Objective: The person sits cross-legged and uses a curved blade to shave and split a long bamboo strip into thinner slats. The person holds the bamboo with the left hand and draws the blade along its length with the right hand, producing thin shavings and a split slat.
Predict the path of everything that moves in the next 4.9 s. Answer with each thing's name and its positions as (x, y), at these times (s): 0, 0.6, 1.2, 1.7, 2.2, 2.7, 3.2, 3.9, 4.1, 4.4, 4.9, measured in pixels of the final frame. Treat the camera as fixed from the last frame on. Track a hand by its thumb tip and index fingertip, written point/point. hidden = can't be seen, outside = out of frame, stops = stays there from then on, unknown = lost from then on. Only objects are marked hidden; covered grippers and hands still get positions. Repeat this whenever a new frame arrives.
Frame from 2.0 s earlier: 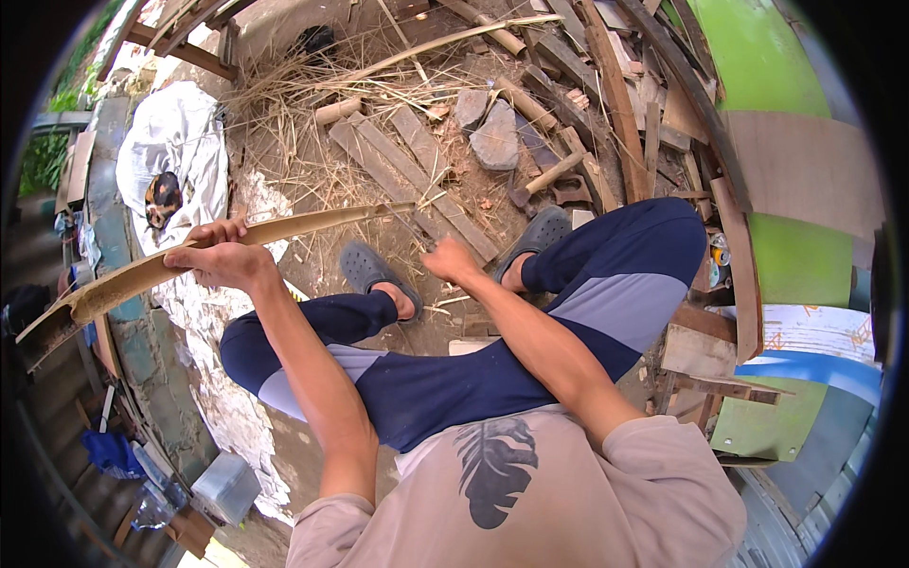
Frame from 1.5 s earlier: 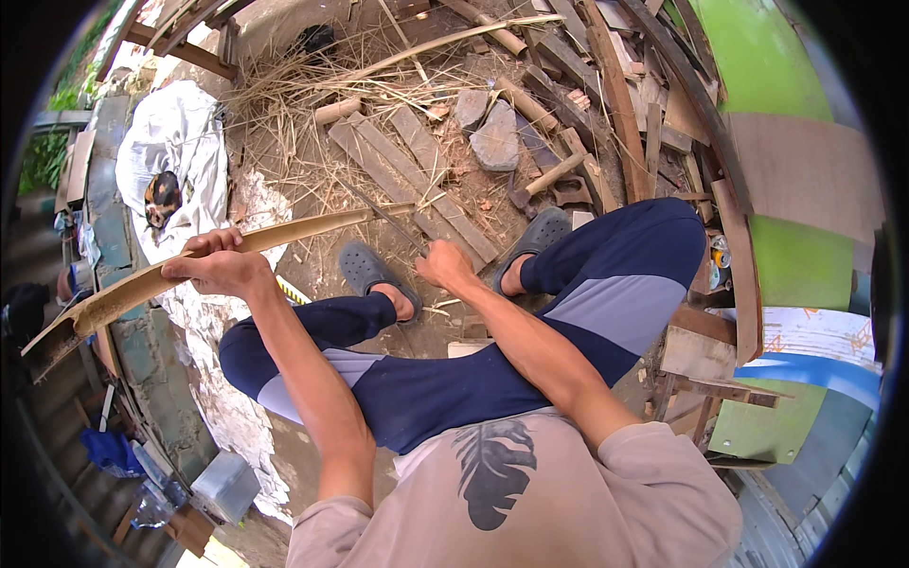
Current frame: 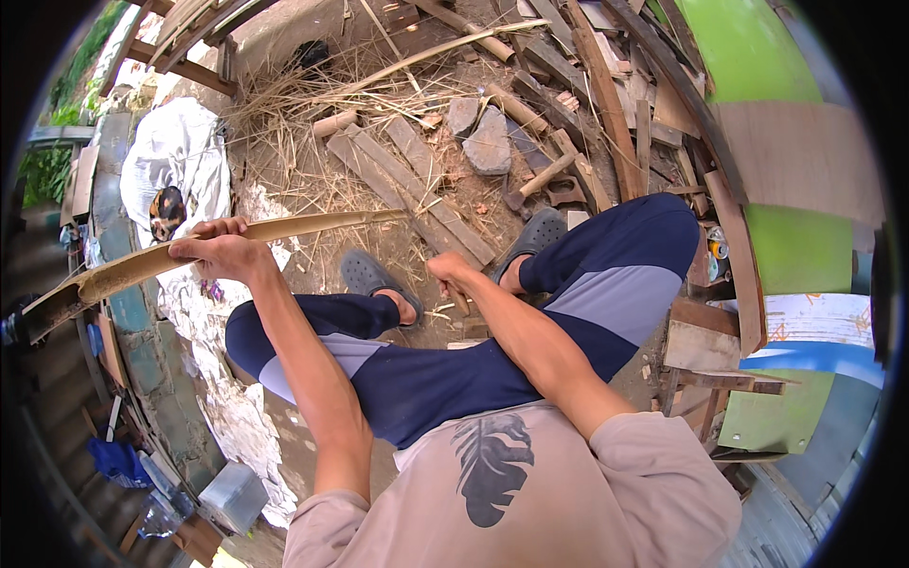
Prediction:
long bamboo strip: (261, 230) (261, 235) (259, 242) (252, 242) (259, 261) (267, 250) (266, 246) (264, 236) stops
machete with wooden handle: (422, 239) (421, 245) (384, 235) (432, 239) (361, 240) (402, 234) (408, 234) (351, 229) (367, 225) (340, 232) (383, 228)
left hand: (167, 256)/(212, 235) (167, 259)/(211, 239) (168, 270)/(209, 248) (172, 285)/(200, 251) (182, 311)/(213, 268) (183, 305)/(218, 258) (182, 300)/(218, 254) (177, 263)/(206, 224) (180, 263)/(216, 235) (187, 257)/(225, 239) (185, 255)/(227, 248)
right hand: (434, 270)/(441, 282) (428, 270)/(437, 283) (421, 272)/(433, 272) (451, 263)/(458, 273) (404, 275)/(417, 273) (424, 267)/(434, 267) (431, 266)/(441, 265) (393, 267)/(404, 266) (398, 265)/(409, 265) (385, 271)/(396, 269) (405, 262)/(416, 262)

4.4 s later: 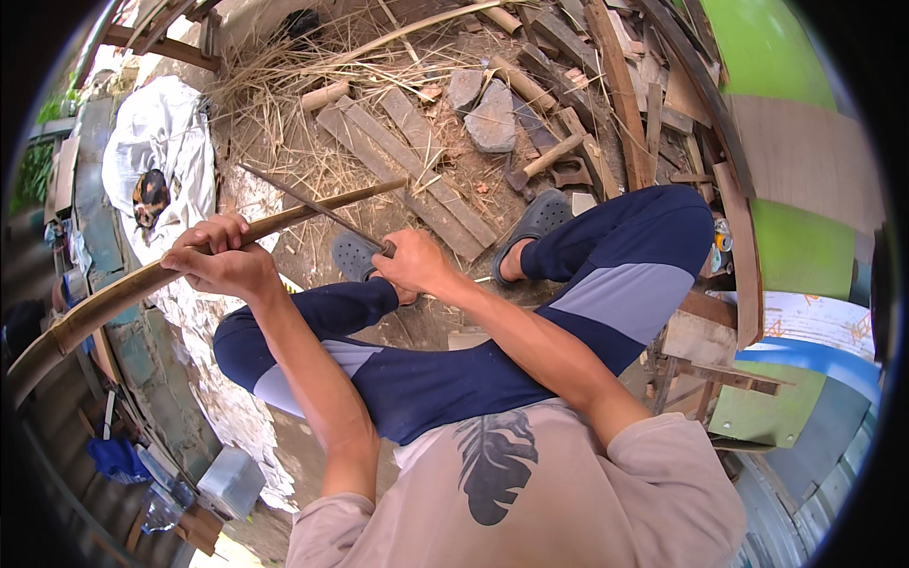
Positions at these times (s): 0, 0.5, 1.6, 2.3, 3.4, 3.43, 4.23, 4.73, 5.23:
long bamboo strip: (256, 230) (255, 231) (249, 230) (255, 226) (246, 230) (248, 230) (249, 237) (249, 231) (225, 234)
machete with wooden handle: (332, 216) (379, 209) (431, 217) (377, 200) (370, 204) (377, 204) (338, 212) (393, 207) (421, 213)
left hand: (161, 266)/(203, 238) (159, 262)/(206, 248) (153, 255)/(196, 243) (156, 260)/(201, 240) (151, 254)/(196, 244) (150, 253)/(194, 244) (148, 270)/(189, 256) (151, 255)/(191, 244) (150, 297)/(175, 230)
right hand: (382, 258)/(393, 255) (402, 246)/(414, 245) (451, 237)/(458, 241) (414, 234)/(425, 235) (409, 241)/(420, 241) (413, 240)/(424, 241) (392, 247)/(405, 242) (419, 236)/(432, 238) (443, 233)/(455, 245)

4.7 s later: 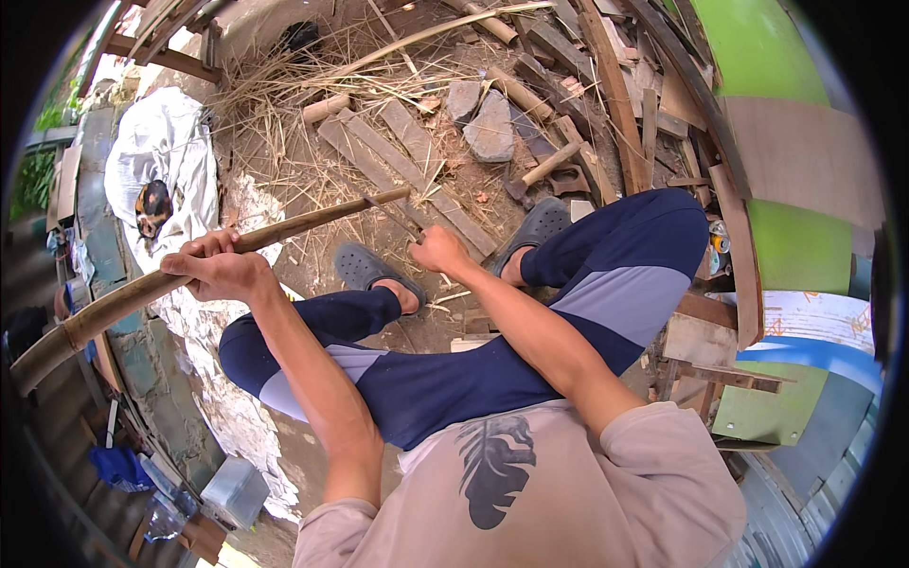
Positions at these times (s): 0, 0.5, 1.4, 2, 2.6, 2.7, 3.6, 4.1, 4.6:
long bamboo strip: (256, 240) (232, 243) (240, 253) (259, 238) (257, 236) (255, 239) (244, 234) (211, 260) (266, 217)
machete with wooden handle: (395, 217) (423, 223) (355, 232) (412, 212) (403, 213) (387, 212) (422, 219) (443, 208) (534, 62)
left hand: (158, 262)/(198, 252) (157, 304)/(182, 239) (163, 298)/(179, 263) (159, 309)/(191, 257) (148, 308)/(183, 264) (148, 307)/(183, 265) (146, 289)/(182, 245) (137, 300)/(156, 273) (171, 318)/(180, 290)
right hand: (421, 246)/(433, 247) (445, 242)/(456, 254) (391, 274)/(407, 272) (423, 247)/(436, 247) (417, 245)/(427, 246) (416, 246)/(427, 246) (446, 247)/(457, 248) (453, 229)/(467, 243) (516, 162)/(531, 151)

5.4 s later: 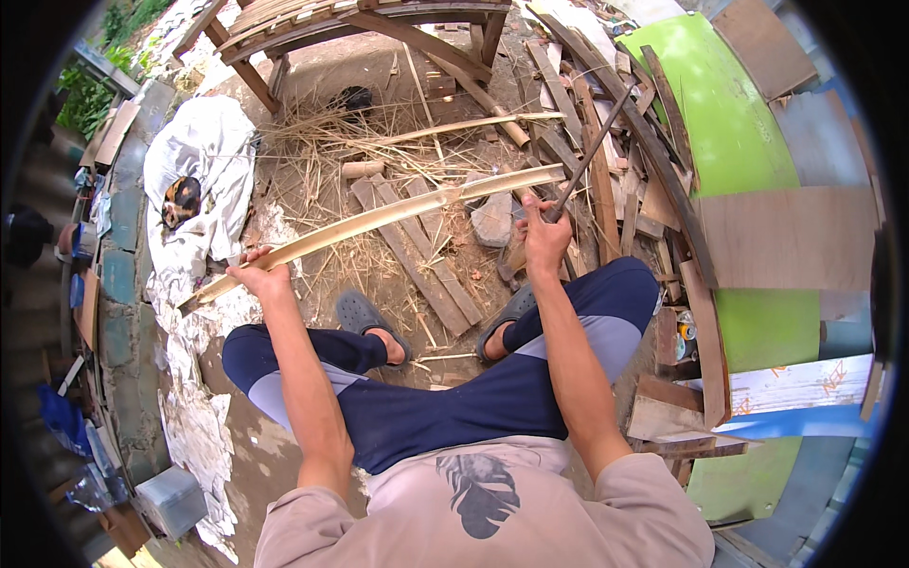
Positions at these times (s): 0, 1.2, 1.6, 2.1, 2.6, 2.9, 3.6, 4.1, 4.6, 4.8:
long bamboo strip: (366, 222) (499, 207) (528, 195) (329, 157) (255, 203) (250, 217) (232, 312) (231, 347) (240, 349) (240, 347)
machete with wooden handle: (585, 162) (627, 178) (617, 166) (612, 168) (586, 163) (563, 160) (305, 279) (271, 318) (277, 322) (274, 330)
left hand: (225, 275)/(246, 257) (426, 197)/(421, 181) (522, 194)/(520, 197) (258, 87)/(310, 107) (142, 211)/(195, 190) (144, 233)/(178, 205) (148, 375)/(170, 349) (175, 430)/(195, 377) (183, 438)/(204, 378) (184, 438)/(202, 378)
right hand: (528, 199)/(538, 209) (540, 194)/(557, 199) (543, 196)/(556, 199) (546, 196)/(557, 200) (528, 200)/(537, 203) (514, 208)/(523, 213) (370, 349)/(393, 347) (348, 369)/(362, 362) (354, 361)/(374, 357) (359, 374)/(371, 364)

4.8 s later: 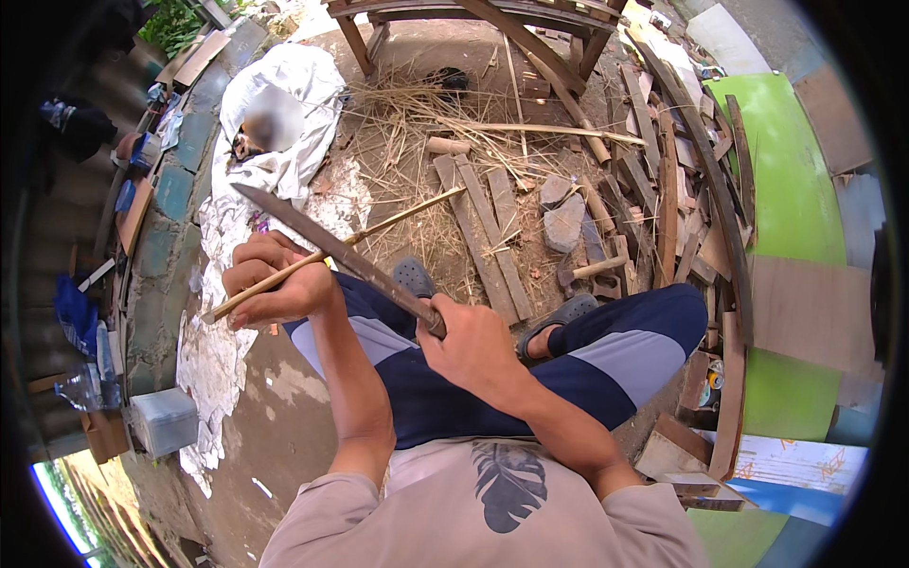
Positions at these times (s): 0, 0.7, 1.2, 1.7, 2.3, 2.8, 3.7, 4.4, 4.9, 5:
long bamboo strip: (327, 253) (344, 233) (344, 226) (349, 231) (355, 225) (363, 237) (351, 239) (355, 251) (359, 255) (354, 261)
machete with wooden handle: (349, 258) (361, 230) (369, 213) (368, 218) (370, 221) (375, 237) (341, 245) (366, 242) (390, 231) (369, 244)
left hand: (231, 329)/(269, 277) (232, 302)/(275, 259) (237, 281)/(279, 247) (245, 286)/(294, 251) (228, 293)/(270, 253) (238, 315)/(277, 266) (235, 320)/(274, 267) (255, 343)/(289, 276) (265, 353)/(297, 283) (265, 354)/(296, 284)
right hand: (424, 323)/(438, 317) (423, 303)/(435, 303) (422, 286)/(435, 283) (436, 290)/(447, 279) (440, 285)/(449, 279) (434, 295)/(446, 288) (417, 304)/(430, 297) (433, 305)/(442, 300) stops

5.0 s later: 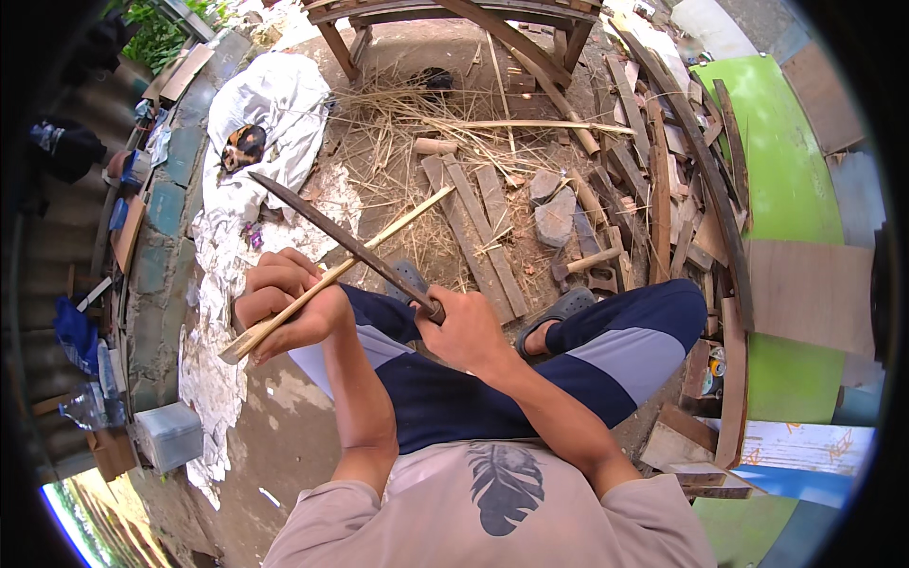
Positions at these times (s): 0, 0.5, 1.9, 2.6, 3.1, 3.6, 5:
long bamboo strip: (338, 270) (354, 260) (333, 213) (334, 211) (333, 202) (334, 198) (315, 203)
machete with wooden handle: (358, 250) (407, 240) (356, 231) (427, 211) (436, 213) (388, 211) (463, 242)
left hand: (255, 367)/(283, 295) (244, 377)/(276, 301) (198, 284)/(249, 234) (190, 282)/(238, 234) (178, 262)/(227, 222) (172, 253)/(224, 214) (165, 218)/(224, 187)
right hand: (427, 311)/(437, 307) (446, 303)/(454, 303) (426, 287)/(437, 287) (451, 266)/(459, 263) (452, 260)/(459, 259) (443, 260)/(453, 261) (474, 283)/(481, 294)

